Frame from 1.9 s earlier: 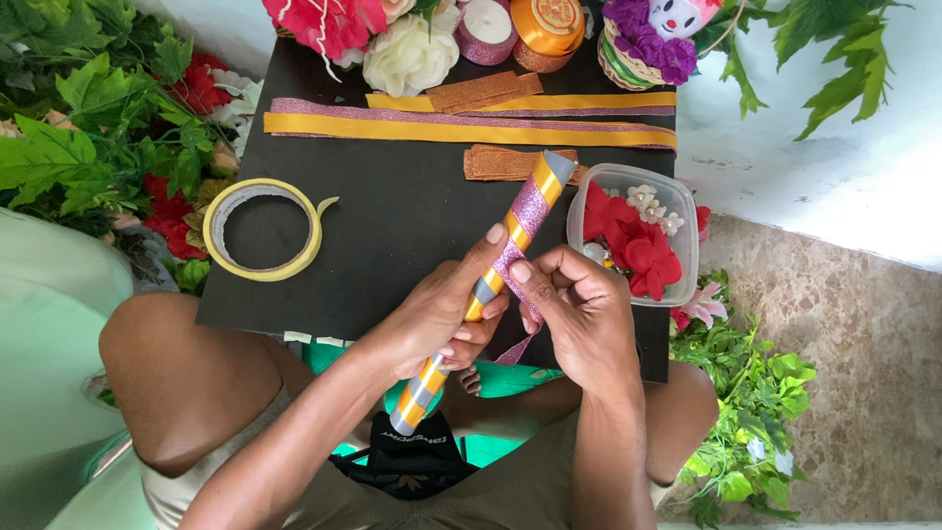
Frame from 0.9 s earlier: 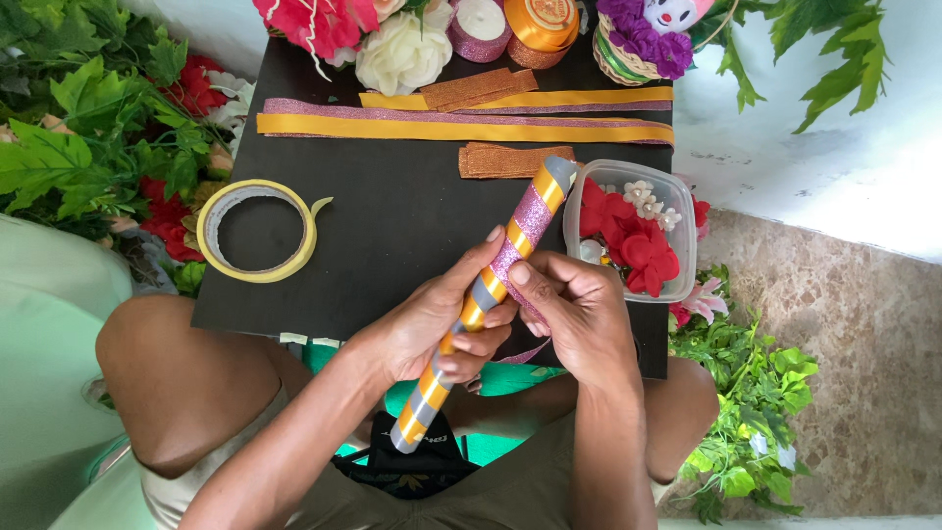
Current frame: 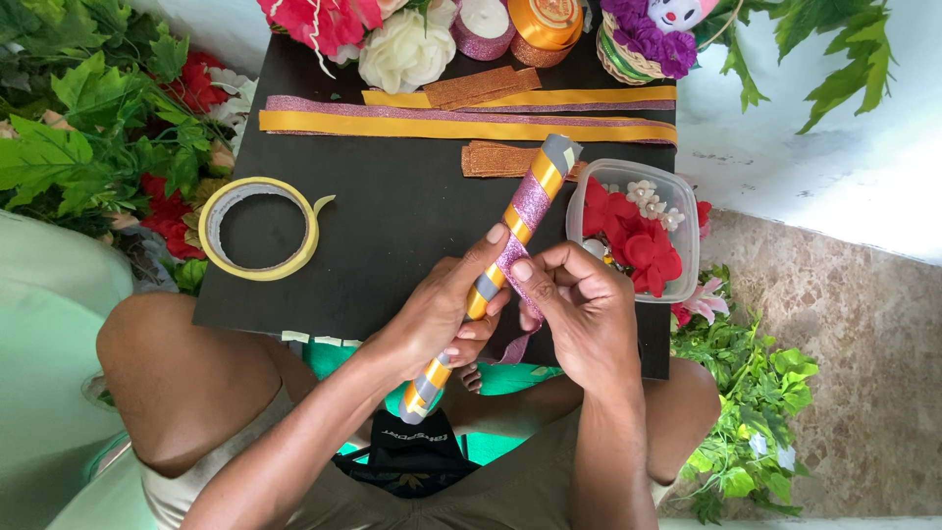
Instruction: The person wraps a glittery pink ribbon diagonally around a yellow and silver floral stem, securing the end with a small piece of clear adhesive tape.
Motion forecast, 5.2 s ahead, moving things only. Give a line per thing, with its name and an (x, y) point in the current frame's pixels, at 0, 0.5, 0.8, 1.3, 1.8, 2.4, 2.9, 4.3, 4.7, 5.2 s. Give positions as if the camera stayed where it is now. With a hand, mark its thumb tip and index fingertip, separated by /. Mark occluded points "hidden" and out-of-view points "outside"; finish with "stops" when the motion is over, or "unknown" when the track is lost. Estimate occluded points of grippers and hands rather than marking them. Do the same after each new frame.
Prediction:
yellow and silver striped tube: (489, 280) (487, 283) (488, 287) (496, 288) (500, 279) (487, 273) (486, 275) (507, 272) (505, 271) (494, 270)
left hand: (495, 227)/(496, 311) (492, 228)/(494, 312) (490, 227)/(489, 316) (512, 229)/(518, 325) (508, 238)/(500, 317) (486, 217)/(490, 308) (487, 218)/(490, 310) (504, 235)/(507, 321) (505, 237)/(498, 320) (495, 227)/(495, 315)

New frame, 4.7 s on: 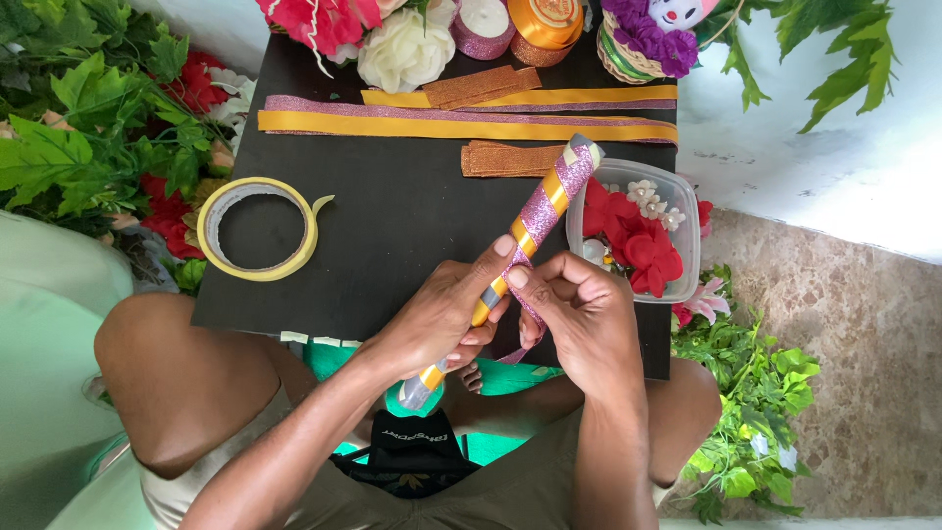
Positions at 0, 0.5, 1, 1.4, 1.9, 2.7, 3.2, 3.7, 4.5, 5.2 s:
left hand: (504, 237)/(498, 321) (495, 227)/(494, 316) (493, 227)/(486, 317) (492, 229)/(483, 321) (510, 231)/(512, 324) (491, 223)/(492, 309) (490, 222)/(492, 311) (494, 228)/(487, 320) (506, 235)/(497, 318) (492, 223)/(491, 312)
right hand: (512, 277)/(513, 293) (514, 278)/(512, 298) (513, 279)/(512, 301) (510, 283)/(504, 270) (515, 271)/(504, 277) (511, 276)/(506, 292) (512, 277)/(510, 297) (510, 284)/(503, 272) (512, 273)/(504, 269) (513, 273)/(510, 291)

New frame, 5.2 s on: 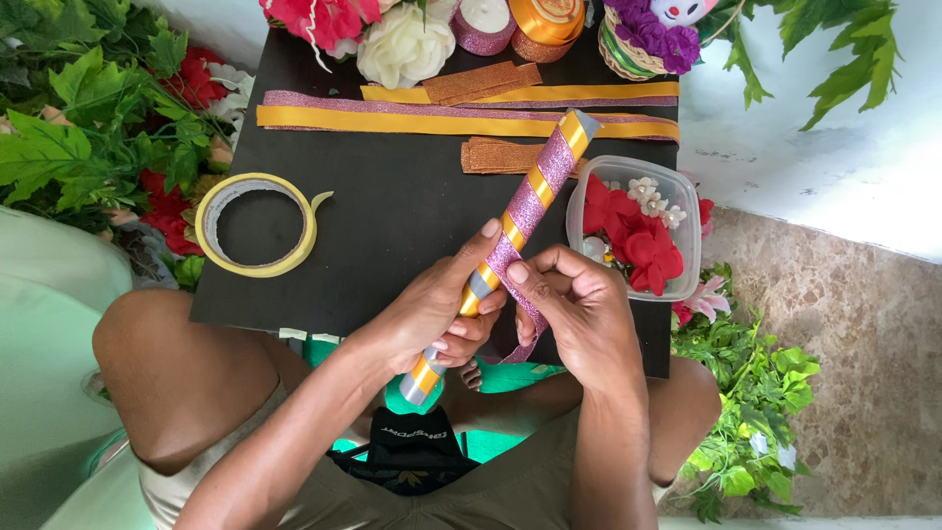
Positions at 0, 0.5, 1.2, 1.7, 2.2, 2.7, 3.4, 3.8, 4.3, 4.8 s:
left hand: (492, 220)/(490, 309) (493, 222)/(486, 314) (502, 229)/(505, 318) (492, 220)/(494, 298) (490, 217)/(491, 301) (490, 221)/(491, 310) (500, 227)/(498, 323) (505, 238)/(500, 313) (497, 223)/(496, 305) (494, 222)/(496, 309)

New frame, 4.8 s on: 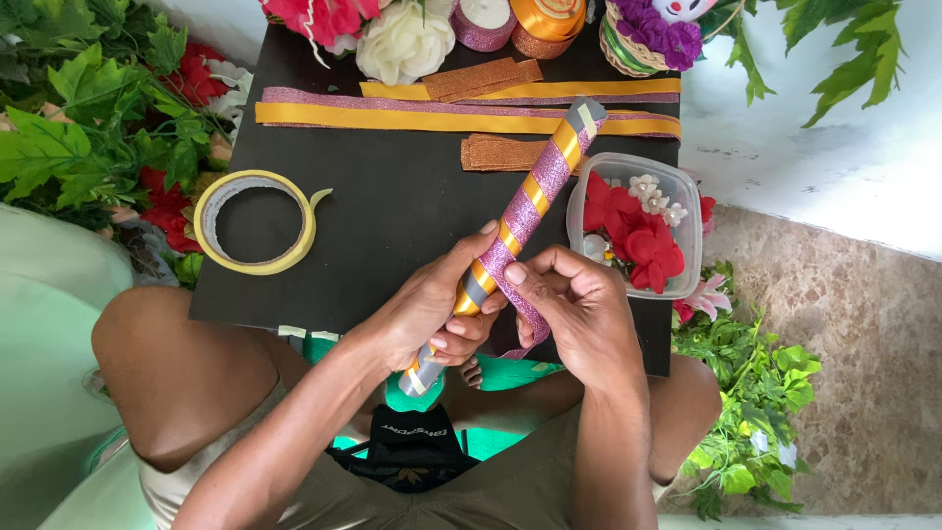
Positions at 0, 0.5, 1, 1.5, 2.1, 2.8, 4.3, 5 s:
yellow and silver striped tube: (503, 244) (510, 251) (521, 244) (523, 238) (513, 232) (517, 242) (518, 221) (521, 232)
right hand: (509, 275)/(509, 295) (508, 279)/(513, 285) (518, 272)/(508, 283) (513, 267)/(506, 274) (509, 269)/(510, 286) (509, 274)/(503, 276) (510, 270)/(510, 292) (508, 277)/(507, 277)

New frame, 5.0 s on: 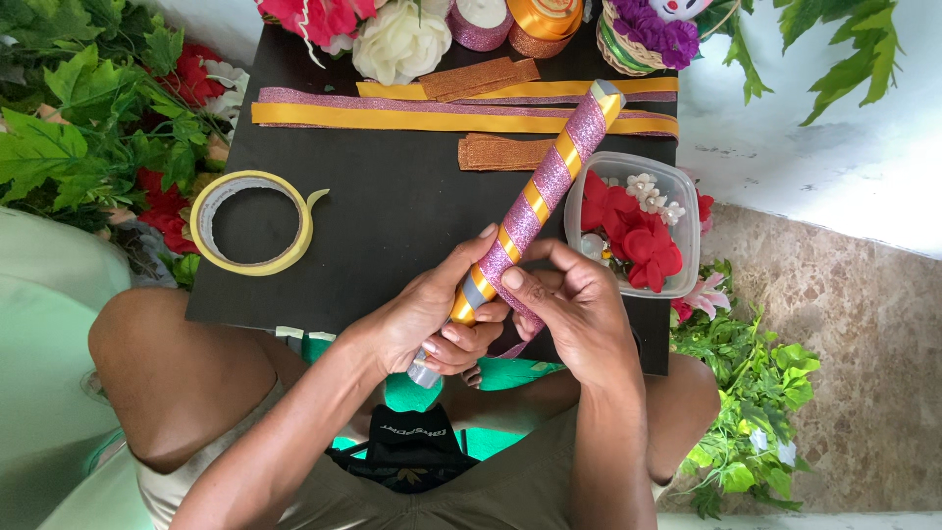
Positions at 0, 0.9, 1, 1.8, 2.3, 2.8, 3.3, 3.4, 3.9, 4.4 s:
yellow and silver striped tube: (518, 231) (528, 222) (522, 216) (513, 216) (516, 224) (521, 228) (536, 216) (535, 214) (518, 199) (521, 204)
glittery pink ribbon: (499, 264) (513, 252) (507, 256) (495, 255) (494, 261) (501, 261) (518, 250) (517, 250) (501, 252) (500, 256)
left hand: (488, 219)/(486, 315) (499, 231)/(498, 310) (498, 227)/(496, 308) (479, 209)/(488, 302) (476, 210)/(484, 310) (491, 218)/(505, 318) (506, 236)/(500, 310) (502, 233)/(498, 308) (488, 213)/(492, 297) (488, 215)/(490, 300)
right hand: (505, 276)/(504, 277) (508, 266)/(501, 270) (506, 273)/(501, 276) (504, 271)/(507, 291) (504, 276)/(508, 295) (502, 274)/(496, 280) (513, 263)/(506, 263) (512, 265)/(506, 264) (513, 269)/(508, 283) (514, 270)/(513, 289)

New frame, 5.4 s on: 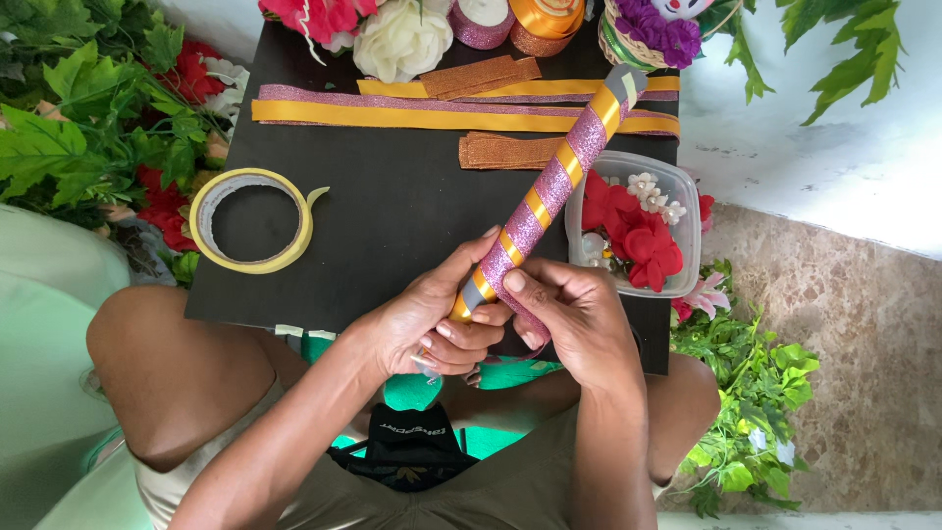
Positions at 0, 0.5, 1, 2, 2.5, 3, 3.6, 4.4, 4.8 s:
yellow and silver striped tube: (528, 219) (538, 211) (544, 207) (523, 195) (526, 201) (535, 205) (554, 194) (533, 182) (533, 190)
glittery pink ribbon: (499, 264) (506, 258) (516, 252) (499, 253) (496, 256) (497, 262) (518, 253) (504, 251) (501, 251)
left hand: (487, 222)/(477, 312) (497, 224)/(506, 315) (506, 236)/(504, 314) (484, 212)/(486, 300) (478, 208)/(492, 307) (485, 214)/(486, 313) (508, 237)/(505, 312) (490, 214)/(487, 299) (482, 203)/(488, 298)
right hand: (508, 278)/(500, 290) (509, 268)/(501, 280) (515, 265)/(507, 270) (502, 264)/(500, 282) (507, 269)/(508, 288) (502, 277)/(494, 284) (514, 264)/(507, 262) (509, 263)/(506, 279) (512, 266)/(510, 283)

